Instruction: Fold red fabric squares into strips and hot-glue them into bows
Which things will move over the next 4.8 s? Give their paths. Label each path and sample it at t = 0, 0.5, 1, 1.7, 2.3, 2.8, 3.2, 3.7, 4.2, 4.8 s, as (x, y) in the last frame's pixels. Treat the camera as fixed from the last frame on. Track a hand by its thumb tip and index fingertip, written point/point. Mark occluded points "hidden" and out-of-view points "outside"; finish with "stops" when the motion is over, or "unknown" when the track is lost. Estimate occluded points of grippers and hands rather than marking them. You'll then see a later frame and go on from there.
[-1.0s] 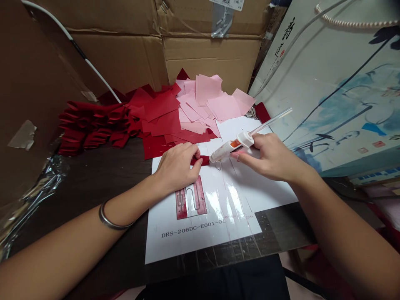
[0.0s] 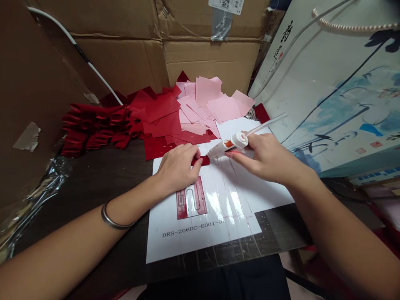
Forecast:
white hot glue gun: (232, 144) (233, 142) (253, 124) (253, 127) stops
folded red fabric strip: (201, 161) (201, 161) (200, 160) (202, 152) (215, 163) (215, 163) (216, 164) (213, 164) (215, 162) (217, 162)
left hand: (200, 160)/(197, 161) (199, 159)/(197, 161) (197, 163)/(201, 154) (197, 156)/(205, 148) (203, 162)/(218, 155) (206, 163)/(216, 160) (208, 164)/(218, 161) (210, 165)/(219, 165) (212, 164)/(220, 162) (213, 162)/(221, 164)
right hand: (229, 155)/(242, 155) (232, 150)/(247, 155) (249, 126)/(250, 131) (256, 150)/(272, 152) (226, 163)/(220, 161) (226, 164)/(220, 163) (226, 165)/(220, 165) (226, 169)/(220, 169) (227, 164)/(219, 166) (223, 165)/(220, 169)

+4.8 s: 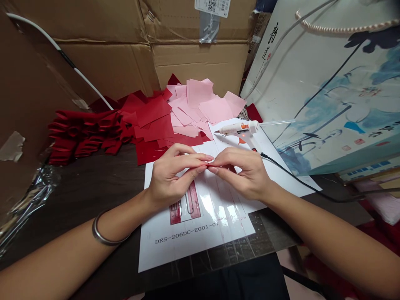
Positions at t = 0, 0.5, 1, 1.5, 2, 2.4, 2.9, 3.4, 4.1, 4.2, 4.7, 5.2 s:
folded red fabric strip: (207, 166) (207, 161) (205, 157) (199, 156) (202, 161) (202, 163) (202, 165) (198, 166) (199, 169) stops
left hand: (203, 166)/(211, 167) (209, 170)/(208, 158) (201, 161)/(198, 154) (200, 162)/(209, 154) (204, 167)/(211, 156) (201, 167)/(210, 160) (198, 167)/(216, 155) (199, 174)/(217, 157) (202, 177)/(217, 164) (202, 177)/(217, 163) (205, 178)/(217, 167) (206, 179)/(219, 171)
right hand: (213, 169)/(211, 172) (216, 161)/(212, 163) (215, 160)/(212, 160) (212, 164)/(210, 162) (214, 163)/(210, 163) (213, 165)/(207, 166) (217, 160)/(214, 159) (217, 162)/(212, 162) (217, 165)/(219, 167) (217, 165)/(218, 167) (216, 173)/(215, 171) (216, 173)/(211, 176)

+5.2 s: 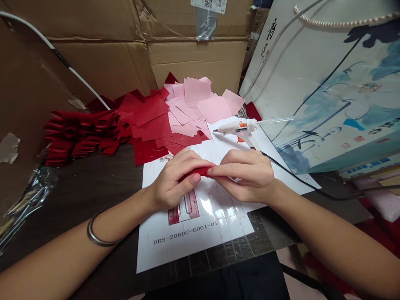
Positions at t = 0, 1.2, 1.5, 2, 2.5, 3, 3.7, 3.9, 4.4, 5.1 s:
white hot glue gun: (239, 127) (239, 128) (285, 130) (279, 151) (275, 156) (271, 160) (279, 163) (281, 164) (278, 168) (282, 164)
left hand: (203, 179)/(217, 170) (199, 177)/(210, 168) (198, 176)/(209, 167) (203, 180)/(212, 170) (203, 182)/(214, 172) (205, 184)/(216, 174) (206, 184)/(215, 172) (205, 184)/(215, 171) (204, 174)/(216, 171) (203, 171)/(214, 171)
right hand: (214, 173)/(208, 176) (238, 140)/(244, 139) (278, 137)/(264, 151) (267, 167)/(263, 170) unknown

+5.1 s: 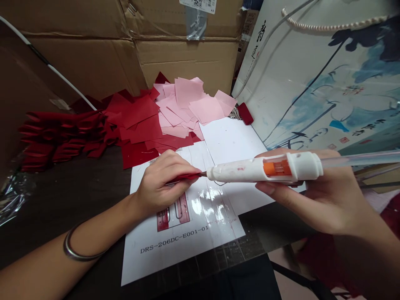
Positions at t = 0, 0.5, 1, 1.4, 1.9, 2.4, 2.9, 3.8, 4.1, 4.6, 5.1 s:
white hot glue gun: (267, 170) (265, 185) hidden hidden (273, 190) (247, 126) (239, 132) stops
folded red fabric strip: (186, 177) (185, 176) (184, 175) (185, 175) (186, 175) (186, 173) (185, 175) (194, 169) (194, 172) (197, 170) (196, 169)
left hand: (192, 175)/(203, 175) (194, 176)/(199, 179) (192, 175)/(199, 178) (192, 176)/(200, 178) (193, 174)/(203, 175) (194, 174)/(201, 172) (194, 173)/(199, 172) (188, 170)/(194, 169) (188, 171)/(198, 171) stops
right hand: (259, 185)/(257, 187) (258, 193)/(248, 181) (258, 207)/(244, 190) (257, 208)/(244, 191) (260, 198)/(253, 183) (242, 131)/(240, 138) (244, 163)/(254, 152) (204, 170)/(200, 169) (203, 173)/(199, 174) (205, 171)/(198, 174) (205, 169)/(199, 171)

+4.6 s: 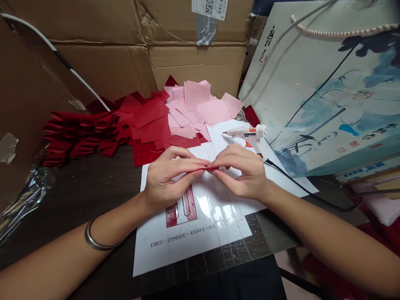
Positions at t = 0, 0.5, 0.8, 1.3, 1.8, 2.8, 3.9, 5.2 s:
folded red fabric strip: (207, 168) (206, 167) (206, 159) (210, 150) (201, 175) (199, 174) (202, 178) (203, 182)
left hand: (201, 171)/(210, 169) (199, 170)/(210, 169) (200, 170)/(208, 167) (205, 171)/(206, 151) (200, 163)/(205, 168) (195, 156)/(195, 170) (203, 166)/(199, 171) (204, 169)/(204, 176)
right hand: (215, 169)/(209, 172) (215, 168)/(209, 170) (213, 170)/(209, 171) (215, 159)/(212, 156) (209, 161)/(208, 156) (205, 160)/(205, 161) (206, 165)/(208, 168) (205, 170)/(208, 169)

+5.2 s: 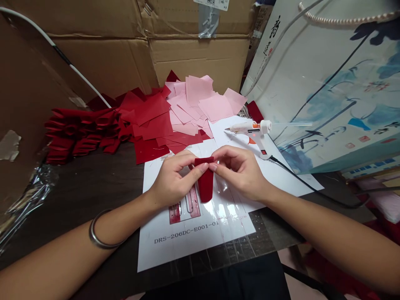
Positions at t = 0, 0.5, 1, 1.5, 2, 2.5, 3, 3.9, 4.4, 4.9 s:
folded red fabric strip: (206, 178) (206, 181) (204, 180) (206, 183) (208, 176) (207, 175) (205, 173) (192, 171) (193, 169) (192, 166)
left hand: (207, 166)/(207, 172) (206, 166)/(207, 172) (204, 162)/(207, 167) (206, 165)/(206, 173) (206, 164)/(211, 163) (204, 165)/(212, 164) (202, 160)/(208, 154) (180, 149)/(205, 150) stops
right hand: (208, 166)/(211, 165) (209, 163)/(213, 167) (208, 163)/(207, 164) (211, 163)/(216, 169) (212, 162)/(213, 163) (213, 167)/(212, 165) (205, 170)/(204, 171) (202, 176)/(197, 180) (204, 170)/(199, 173) (205, 167)/(199, 170)

